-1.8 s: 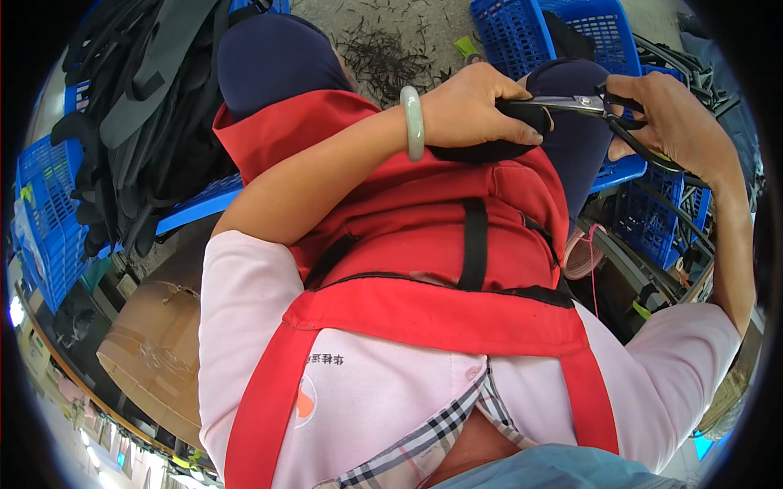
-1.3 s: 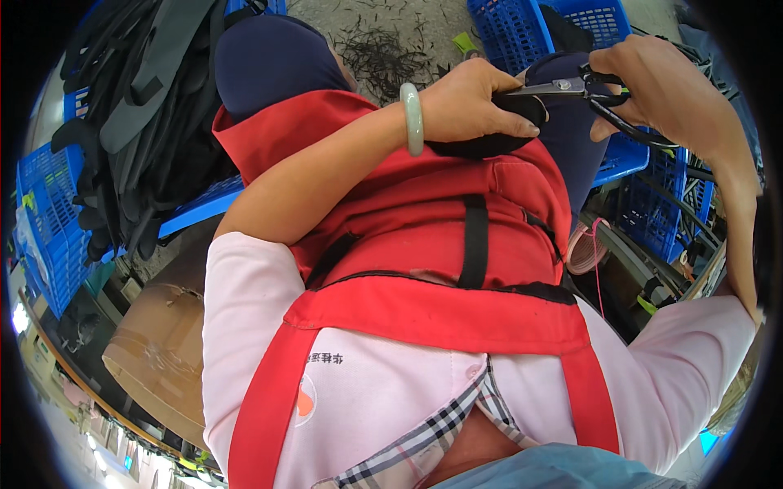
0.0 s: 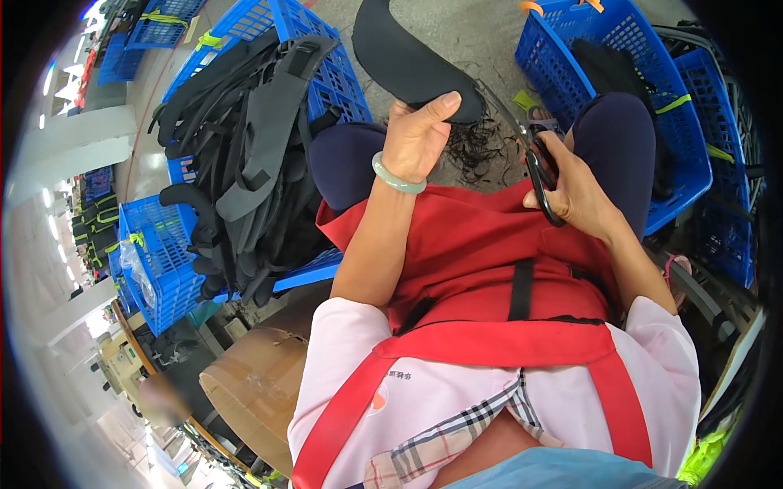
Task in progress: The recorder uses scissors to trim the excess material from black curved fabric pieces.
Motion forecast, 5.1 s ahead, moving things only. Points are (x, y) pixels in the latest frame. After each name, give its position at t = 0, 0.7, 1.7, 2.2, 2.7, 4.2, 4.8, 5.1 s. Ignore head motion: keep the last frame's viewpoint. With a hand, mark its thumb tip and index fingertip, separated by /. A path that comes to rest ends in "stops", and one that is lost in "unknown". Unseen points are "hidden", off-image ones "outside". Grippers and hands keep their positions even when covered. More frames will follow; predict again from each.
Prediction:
black-handled metal scissors: (526, 137) (536, 143) (536, 164) (545, 133) (515, 138) (507, 128) stops
black curved padded fabric strap: (404, 64) (424, 67) (437, 74) (459, 146) (443, 103) (458, 122) (460, 135) (469, 136)
left hand: (452, 97)/(439, 77) (469, 113)/(462, 94) (407, 72)/(403, 62) (431, 102)/(442, 83) (454, 116)/(451, 95) (448, 105)/(440, 91) (454, 108)/(447, 92) (458, 111)/(450, 93)
right hand: (517, 199)/(534, 151) (516, 179)/(530, 151) (552, 176)/(550, 158) (537, 158)/(539, 130) (513, 183)/(525, 140) (509, 166)/(520, 141) (512, 169)/(523, 127) (507, 163)/(517, 129)

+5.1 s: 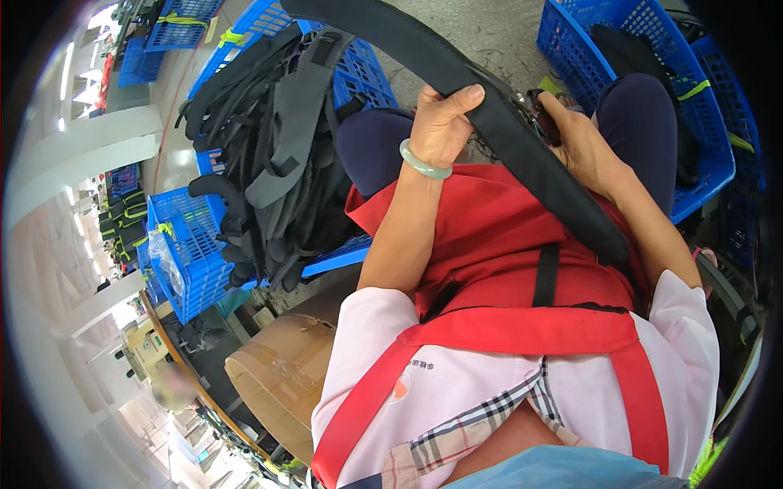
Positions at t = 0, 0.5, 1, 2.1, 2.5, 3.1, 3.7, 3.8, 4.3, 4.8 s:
black-handled metal scissors: (529, 110) (525, 107) (530, 96) (541, 76) (544, 70) (551, 67) (523, 67) (523, 66) (502, 79) (498, 74)
black curved padded fabric strap: (492, 116) (493, 118) (509, 122) (627, 57) hidden hidden hidden hidden hidden hidden
black curved padded fabric strap: (295, 117) (295, 117) (295, 117) (295, 117) (287, 142) (294, 114) (414, 64) (410, 70) (421, 35) (400, 45)
left hand: (480, 92)/(471, 74) (475, 90)/(465, 74) (490, 87)/(485, 71) (514, 98)/(516, 89) (327, 119)/(326, 111) (279, 120)/(268, 91) (361, 14)/outside (362, 15)/outside (409, 33)/(417, 23) (392, 39)/(385, 30)
right hand: (531, 145)/(539, 111) (531, 139)/(538, 117) (523, 124)/(534, 116) (650, 76)/(633, 71) (544, 61)/(539, 82) (530, 76)/(540, 86) (508, 80)/(502, 94) (503, 95)/(508, 108) (488, 110)/(508, 98) (500, 116)/(513, 92)

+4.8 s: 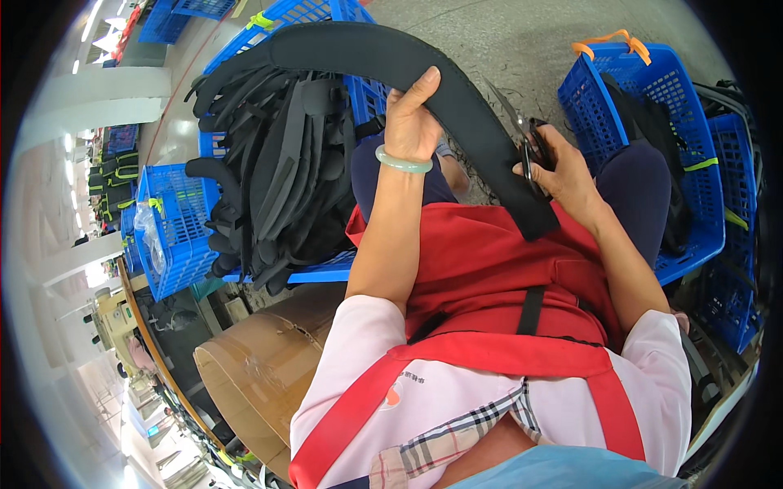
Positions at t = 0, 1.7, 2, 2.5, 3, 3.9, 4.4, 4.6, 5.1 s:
black-handled metal scissors: (524, 130) (528, 135) (536, 128) (608, 93) (660, 78) (608, 175) (563, 141) (559, 146) (598, 175)
black curved padded fabric strap: (443, 86) (462, 89) (476, 91) (562, 135) (592, 88) (495, 110) (498, 140) (504, 144) (492, 134)
left hand: (434, 74)/(429, 63) (485, 102)/(476, 90) (509, 120)/(504, 101) (558, 184)/(550, 174) (518, 114)/(511, 99) (484, 101)/(474, 84) (470, 117)/(475, 97) (475, 118)/(479, 98) (475, 106)/(470, 89)
right hand: (516, 171)/(533, 149) (513, 167)/(527, 146) (521, 153)/(535, 142) (571, 101)/(583, 102) (620, 70)/(636, 72) (606, 158)/(604, 144) (552, 175)/(550, 152) (549, 185)/(552, 164) (572, 202)/(587, 198)

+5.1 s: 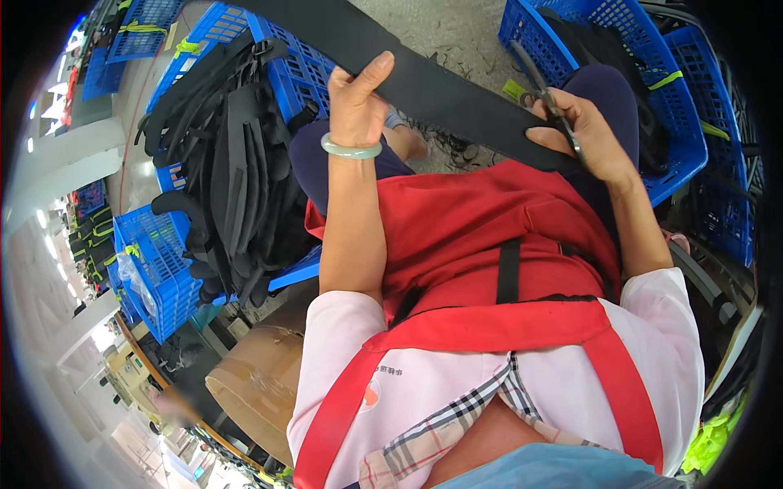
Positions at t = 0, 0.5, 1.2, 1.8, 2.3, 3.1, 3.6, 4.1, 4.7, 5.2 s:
black-handled metal scissors: (549, 103) (519, 88) (531, 122) (524, 119) (520, 119) (497, 105) (495, 107) (493, 104) (484, 98) (487, 96)
black curved padded fabric strap: (414, 86) (407, 51) (382, 49) (393, 55) (392, 57) (384, 54) (387, 53) (391, 56) (395, 61) (407, 71)
left hand: (394, 64)/(386, 49) (468, 87)/(461, 69) (439, 85)/(424, 65) (444, 90)/(436, 70) (449, 93)/(436, 73) (436, 84)/(426, 64) (424, 74)/(418, 60) (432, 79)/(424, 63) (430, 76)/(417, 60) (413, 68)/(411, 54)
right hand: (527, 138)/(543, 129) (489, 109)/(501, 100) (535, 185)/(547, 135) (522, 177)/(541, 138) (512, 151)/(531, 126) (497, 130)/(502, 109) (502, 144)/(504, 105) (499, 127)/(505, 108) (489, 129)/(497, 104) (492, 124)/(505, 105)

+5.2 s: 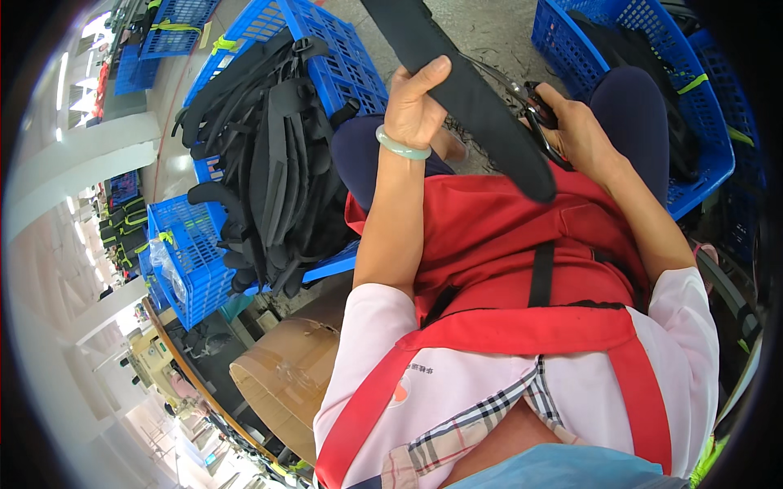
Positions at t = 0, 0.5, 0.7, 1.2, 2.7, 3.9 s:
black curved padded fabric strap: (447, 71) (451, 66) (454, 64) (456, 69) (473, 93) (476, 102)
left hand: (452, 68)/(449, 54) (468, 75)/(456, 58) (472, 79)/(462, 60) (459, 67)/(449, 54) (458, 74)/(453, 64) (463, 85)/(457, 66)

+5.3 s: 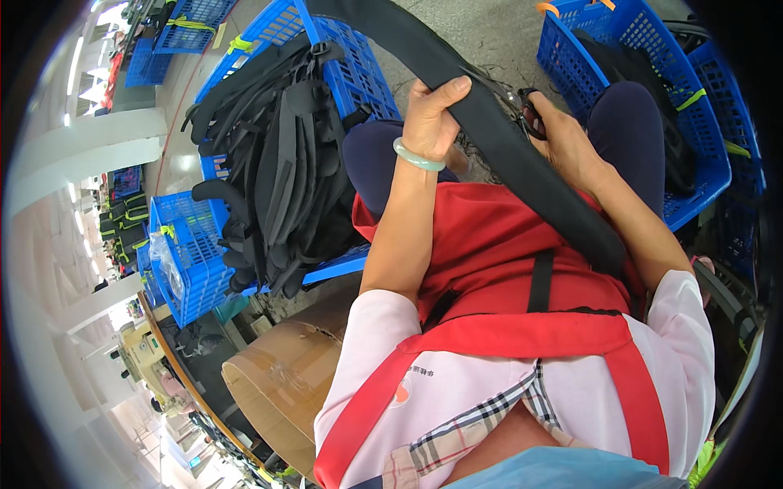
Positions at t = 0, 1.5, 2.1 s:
black curved padded fabric strap: (483, 120) (491, 130) (492, 136)
left hand: (464, 81)/(456, 70) (464, 83)/(454, 70) (448, 76)/(438, 65)

